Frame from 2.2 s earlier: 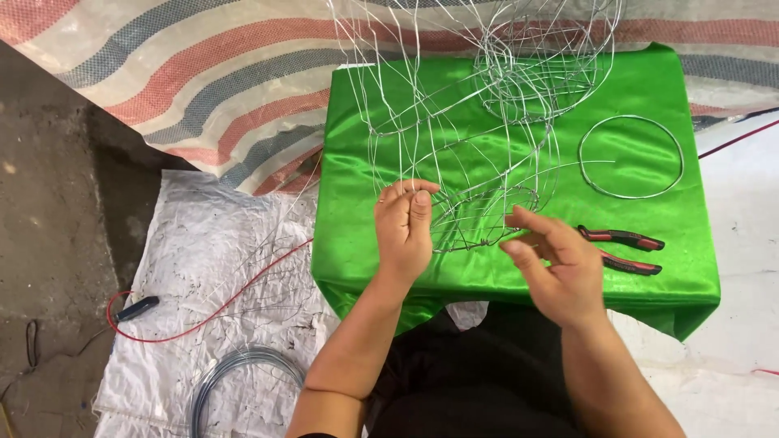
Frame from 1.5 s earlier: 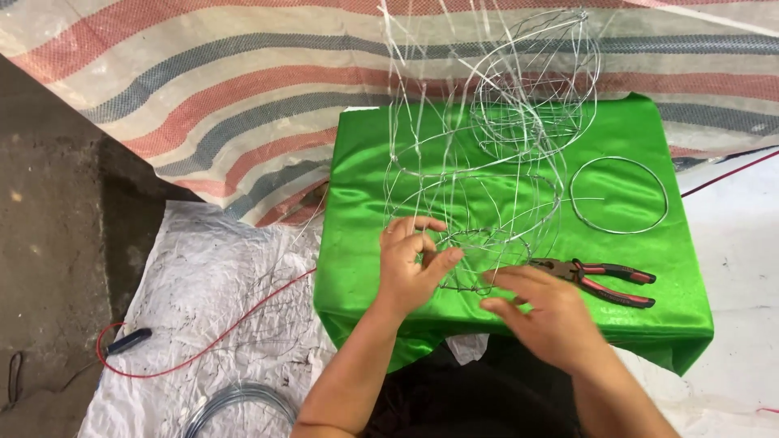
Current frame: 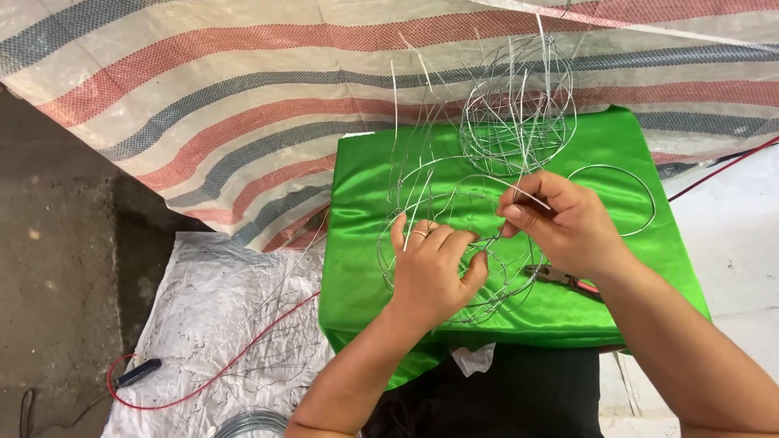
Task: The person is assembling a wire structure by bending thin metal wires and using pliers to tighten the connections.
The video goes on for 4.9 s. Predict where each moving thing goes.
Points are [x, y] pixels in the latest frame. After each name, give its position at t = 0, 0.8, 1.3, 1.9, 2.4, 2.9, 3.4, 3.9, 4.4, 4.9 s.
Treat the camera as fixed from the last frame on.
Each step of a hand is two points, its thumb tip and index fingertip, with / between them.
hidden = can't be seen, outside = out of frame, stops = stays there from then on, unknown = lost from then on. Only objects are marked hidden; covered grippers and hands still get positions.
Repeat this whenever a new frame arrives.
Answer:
unfinished wire basket frame with loose ends: [469, 225] [467, 224] [476, 227] [473, 229] [476, 229] [472, 232] [477, 234] [478, 234] [491, 221] [488, 227]
left hand: [481, 255]/[472, 240] [474, 236]/[473, 245] [484, 241]/[476, 255] [479, 246]/[472, 260] [480, 248]/[474, 256] [484, 257]/[465, 253] [484, 270]/[473, 253] [467, 267]/[460, 252] [465, 288]/[452, 273] [462, 295]/[467, 277]
right hand: [507, 210]/[504, 208] [561, 275]/[531, 270] [490, 264]/[510, 250] [524, 286]/[489, 260] [481, 267]/[500, 259] [505, 272]/[517, 256] [485, 263]/[491, 285] [467, 250]/[464, 267] [484, 209]/[472, 218] [474, 213]/[463, 212]

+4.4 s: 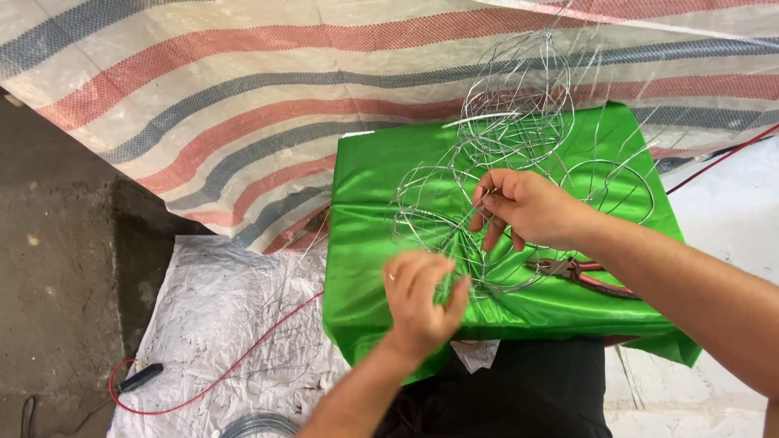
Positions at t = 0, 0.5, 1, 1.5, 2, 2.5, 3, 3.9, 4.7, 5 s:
unfinished wire basket frame with loose ends: [493, 213] [490, 219] [496, 222] [490, 217] [490, 213] [481, 217] [483, 210] [471, 198] [474, 190] [493, 208]
left hand: [469, 279]/[456, 264] [466, 287]/[470, 269] [472, 276]/[486, 260] [480, 259]/[482, 244] [475, 308]/[449, 243] [467, 282]/[466, 283] [477, 253]/[484, 256] [462, 275]/[452, 243] [462, 239]/[457, 243] [469, 236]/[464, 246]
right hand: [486, 201]/[475, 210] [477, 205]/[466, 205] [475, 213]/[460, 204] [481, 223]/[469, 226] [477, 234]/[469, 227] [461, 234]/[453, 231] [451, 222]/[457, 216] [479, 216]/[470, 198] [502, 295]/[494, 303] [488, 335]/[496, 325]

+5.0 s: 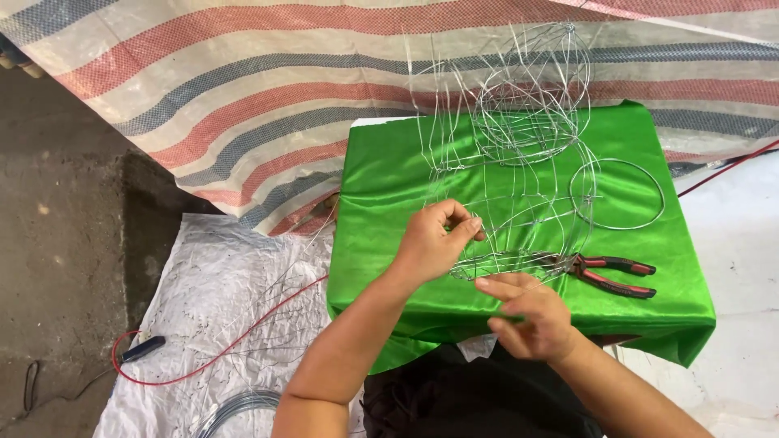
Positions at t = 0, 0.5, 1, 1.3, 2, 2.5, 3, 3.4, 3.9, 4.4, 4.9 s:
unfinished wire basket frame with loose ends: [505, 195] [506, 199] [511, 203] [510, 205] [514, 206] [518, 216] [514, 213] [516, 225] [509, 230] [509, 225] [521, 228]
left hand: [479, 221]/[474, 231] [478, 206]/[476, 214] [481, 201]/[475, 199] [481, 200]/[473, 197] [486, 215]/[485, 188] [470, 198]/[459, 194] [498, 208]/[495, 196] [485, 237]/[499, 220] [530, 266]/[510, 223] [527, 256]/[507, 237] [526, 276]/[503, 257]
right hand: [492, 319]/[501, 308] [506, 272]/[496, 259] [515, 273]/[506, 251] [514, 286]/[504, 264] [504, 275]/[499, 273] [508, 305]/[491, 305] [516, 286]/[520, 315] [610, 133]/[591, 143] [561, 196]/[541, 207] [525, 254]/[503, 254] [496, 239]/[500, 247]

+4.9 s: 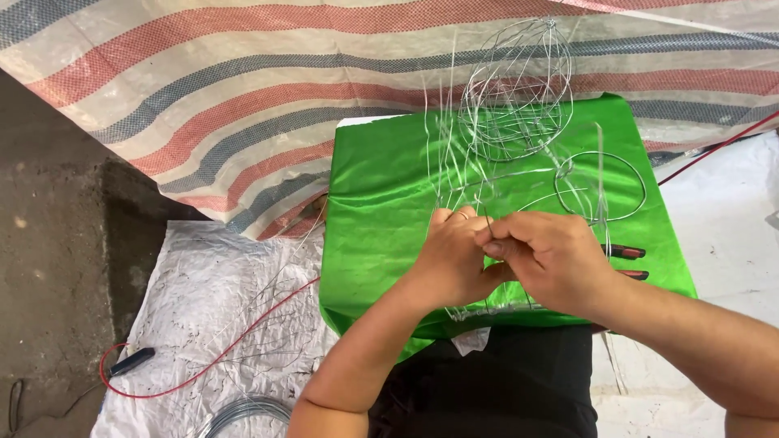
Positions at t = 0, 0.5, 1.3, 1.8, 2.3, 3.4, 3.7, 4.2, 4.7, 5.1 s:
unfinished wire basket frame with loose ends: [511, 225] [518, 218] [499, 202] [488, 205] [497, 214] [483, 211] stops
left hand: [517, 272]/[494, 254] [521, 276]/[516, 250] [536, 250]/[500, 265] [537, 258]/[519, 251] [524, 265]/[497, 279] [514, 297]/[494, 284] [482, 302]/[480, 269] [509, 282]/[480, 235] [503, 281]/[484, 273] [495, 271]/[478, 288]
right hand: [487, 237]/[491, 244] [502, 174]/[499, 178] [570, 126]/[534, 140] [553, 131]/[534, 133] [572, 142]/[557, 159] [513, 155]/[494, 179] [510, 179]/[496, 191] [480, 179]/[482, 196] [488, 166]/[487, 184] [494, 161]/[492, 177]

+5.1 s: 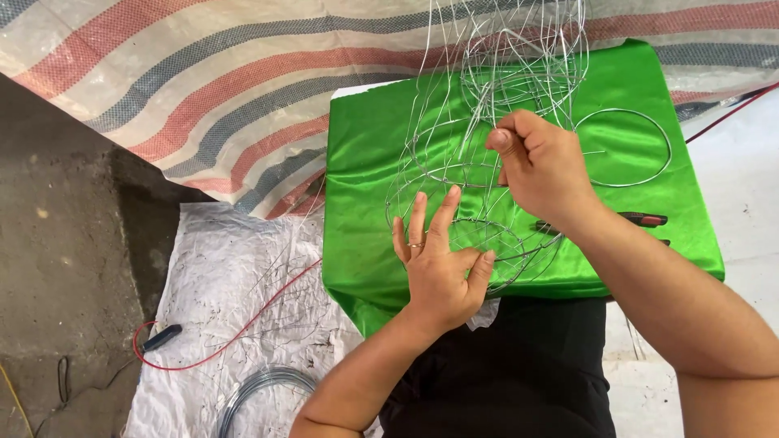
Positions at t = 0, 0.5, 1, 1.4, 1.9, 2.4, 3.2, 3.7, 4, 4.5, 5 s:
unfinished wire basket frame with loose ends: [481, 189] [478, 185] [479, 190] [479, 188] [486, 192] [485, 191] [479, 196] [474, 197] [472, 203] stops
left hand: [494, 250]/[479, 267] [488, 249]/[472, 264] [499, 269]/[476, 259] [499, 254]/[483, 241] [494, 245]/[481, 194] [485, 217]/[464, 230] [493, 226]/[470, 223] [480, 217]/[459, 230] [481, 215]/[459, 228] [495, 229]/[472, 242] [483, 228]/[464, 242]
right hand: [493, 128]/[491, 146] [519, 144]/[508, 170] [478, 152]/[476, 165] [480, 150]/[473, 170] [480, 157]/[474, 175] [478, 156]/[479, 169] [480, 212]/[471, 187] [504, 234]/[494, 176] [504, 245]/[493, 223] [509, 221]/[512, 230] [529, 244]/[532, 257]

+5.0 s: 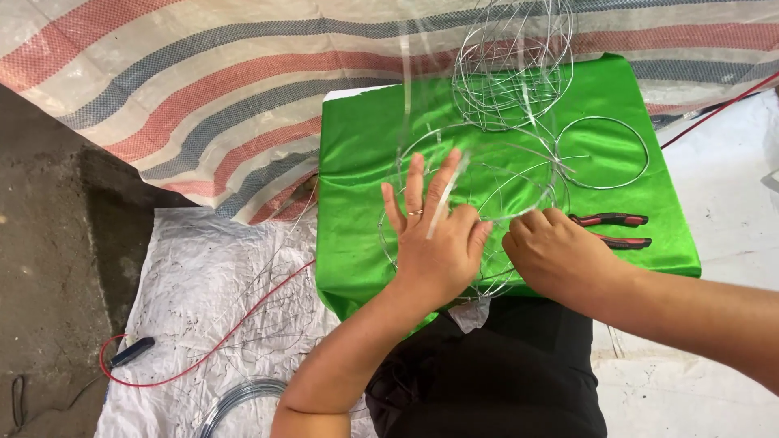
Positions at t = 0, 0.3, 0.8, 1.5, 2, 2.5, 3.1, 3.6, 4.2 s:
unfinished wire basket frame with loose ends: [475, 201] [479, 202] [480, 201] [479, 192] [483, 196] [488, 195] [491, 200] [495, 198] [491, 188]
left hand: [489, 222]/[470, 237] [492, 228]/[470, 241] [494, 230]/[479, 245] [490, 205]/[474, 225] [503, 204]/[486, 213] [513, 198]/[490, 203] [517, 205]/[491, 222] [525, 213]/[498, 227] [511, 204]/[484, 212]
right hand: [527, 240]/[530, 254] [547, 242]/[534, 250] [549, 276]/[538, 292] [530, 289]/[516, 284] [495, 219]/[503, 236] [510, 114]/[515, 146] [576, 88]/[550, 112] [544, 82]/[510, 115] [536, 80]/[515, 81]

